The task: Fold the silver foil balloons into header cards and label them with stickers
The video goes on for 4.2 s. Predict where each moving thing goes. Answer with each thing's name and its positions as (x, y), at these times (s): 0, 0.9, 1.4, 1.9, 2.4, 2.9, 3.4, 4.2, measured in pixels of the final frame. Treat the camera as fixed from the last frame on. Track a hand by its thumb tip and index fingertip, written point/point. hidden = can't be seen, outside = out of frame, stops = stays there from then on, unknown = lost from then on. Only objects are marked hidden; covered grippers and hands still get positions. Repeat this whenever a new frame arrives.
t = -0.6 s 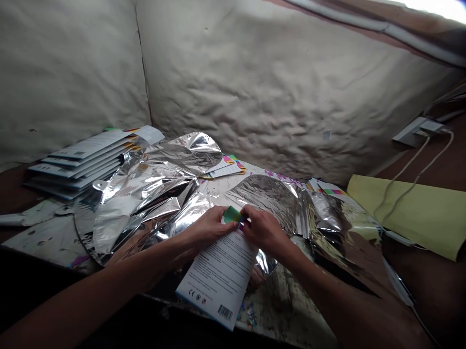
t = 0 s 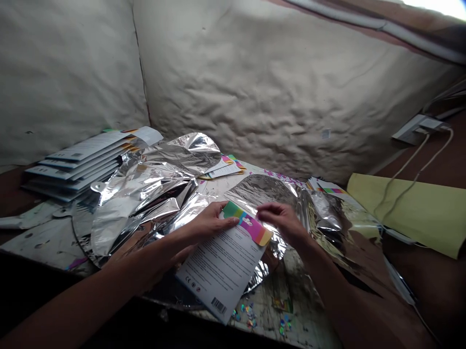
white balloon package with rainbow header: (224, 260) (196, 171) (99, 146) (80, 147) (90, 142) (103, 87) (249, 220) (240, 222)
left hand: (243, 219)/(241, 215) (183, 161)/(173, 130) (86, 142)/(91, 137) (110, 164)/(119, 144) (112, 148)/(123, 131) (99, 98)/(128, 65) (279, 260)/(286, 228) (235, 209)/(217, 156)
right hand: (267, 207)/(264, 202) (272, 209)/(266, 199) (257, 220)/(256, 204) (251, 224)/(252, 207) (253, 228)/(253, 207) (260, 226)/(260, 203) (263, 210)/(261, 214) (253, 210)/(256, 183)

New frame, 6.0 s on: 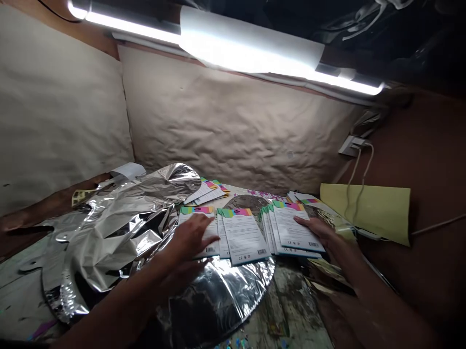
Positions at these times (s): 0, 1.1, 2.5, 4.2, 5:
white balloon package with rainbow header: (297, 228) (379, 260) (294, 285) (325, 292) (325, 292)
white balloon package with rainbow header: (244, 236) (288, 264) (204, 276) (195, 278) (195, 278)
white balloon package with rainbow header: hidden (316, 248) (410, 339) stops
white balloon package with rainbow header: hidden hidden (268, 319) (243, 285) (243, 285)
left hand: (216, 236)/(214, 218) (274, 294)/(275, 262) (228, 276)/(222, 243) (225, 303)/(244, 269) (220, 255)/(229, 235)
right hand: (295, 218)/(295, 220) (382, 252)/(372, 253) (304, 267)/(293, 256) (337, 309)/(341, 272) (332, 238)/(335, 223)

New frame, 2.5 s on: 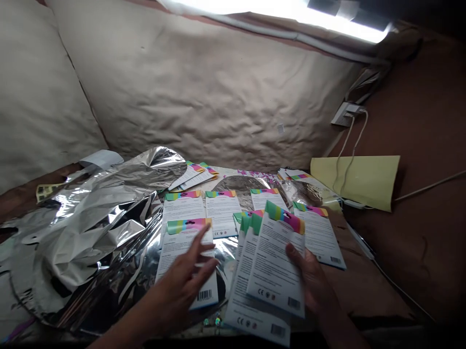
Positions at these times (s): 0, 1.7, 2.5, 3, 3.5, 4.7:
white balloon package with rainbow header: (278, 260) (304, 237) stops
white balloon package with rainbow header: (187, 262) (182, 273) stops
white balloon package with rainbow header: (255, 291) (231, 262) stops
yellow sticker sheet: (357, 180) (357, 180) (357, 180) (362, 164) (227, 210) (241, 233)
left hand: (212, 259)/(207, 226) (214, 281)/(230, 250) (204, 239)/(213, 219) (207, 242)/(216, 221) (171, 198)/(164, 178) (182, 202)/(187, 197)
right hand: (289, 242)/(281, 232) (319, 274)/(326, 241) (319, 211)/(322, 196) (370, 159)/(368, 163) (220, 201)/(216, 203) (244, 210)/(228, 204)

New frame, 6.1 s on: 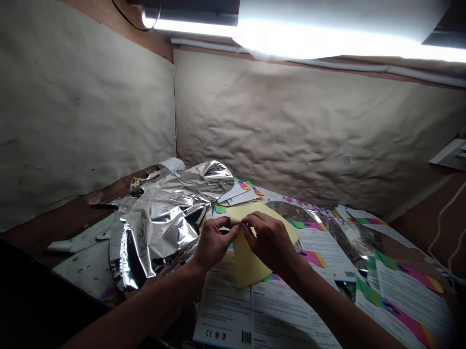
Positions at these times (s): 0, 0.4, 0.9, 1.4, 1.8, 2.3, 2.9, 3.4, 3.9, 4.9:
yellow sticker sheet: (258, 242) (253, 238) (249, 233) (233, 212) (199, 192) (203, 195) (230, 205) (251, 217) (242, 215) (231, 217)
left hand: (241, 225)/(245, 225) (239, 224)/(244, 222) (237, 220)/(244, 216) (216, 203)/(217, 200) (200, 193)/(195, 192) (203, 195)/(199, 194) (224, 207)/(221, 205) (237, 220)/(237, 219) (233, 212)/(232, 214) (235, 221)/(240, 218)
right hand: (246, 225)/(242, 227) (246, 222)/(240, 225) (245, 219)/(240, 220) (250, 214)/(250, 216) (238, 250)/(235, 252) (238, 255)/(236, 257) (259, 206)/(250, 205) (273, 214)/(266, 195) (269, 209)/(276, 191) (237, 220)/(235, 219)

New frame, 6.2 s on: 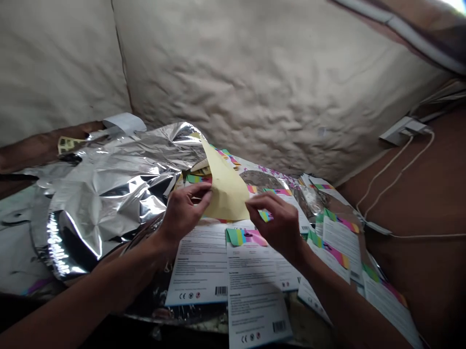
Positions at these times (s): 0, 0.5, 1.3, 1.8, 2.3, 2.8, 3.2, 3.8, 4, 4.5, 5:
yellow sticker sheet: (224, 186) (222, 188) (221, 189) (224, 197) (212, 197) (217, 198) (204, 197) (203, 195) (211, 196) (209, 189) (208, 188)
left hand: (215, 193)/(216, 188) (213, 190)/(211, 187) (213, 190)/(211, 186) (217, 200)/(217, 199) (216, 202)/(215, 199) (217, 196)/(217, 189) (218, 195)/(213, 190) (221, 200)/(218, 196) (223, 202)/(219, 193) (222, 199)/(213, 191) (221, 197)/(210, 193)
right hand: (251, 206)/(247, 208) (259, 249)/(253, 249) (253, 259)/(245, 245) (251, 240)/(244, 232) (236, 224)/(222, 215) (228, 231)/(223, 207) (223, 202)/(216, 197) (224, 200)/(218, 199) (236, 198)/(228, 198) (295, 228)/(289, 225) (279, 224)/(274, 224)

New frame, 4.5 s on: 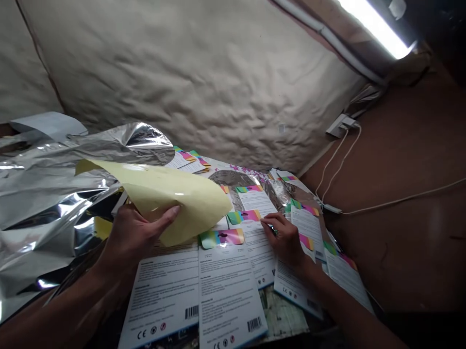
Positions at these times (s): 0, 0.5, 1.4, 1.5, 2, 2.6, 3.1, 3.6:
yellow sticker sheet: (167, 199) (167, 197) (190, 212) (191, 212) (181, 219) (181, 224) (152, 205) (158, 207)
left hand: (184, 208)/(175, 200) (182, 206)/(172, 202) (176, 202)/(180, 199) (176, 203)/(179, 199) (182, 207)/(183, 200) (184, 213)/(187, 213) (181, 219)/(179, 208) (183, 218)/(181, 208)
right hand: (266, 224)/(260, 222) (251, 222)/(247, 223) (216, 201)/(220, 180) (215, 200)/(220, 176) (197, 208)/(189, 208) (190, 211)/(182, 213) (196, 212)/(183, 211) (195, 208)/(185, 211)

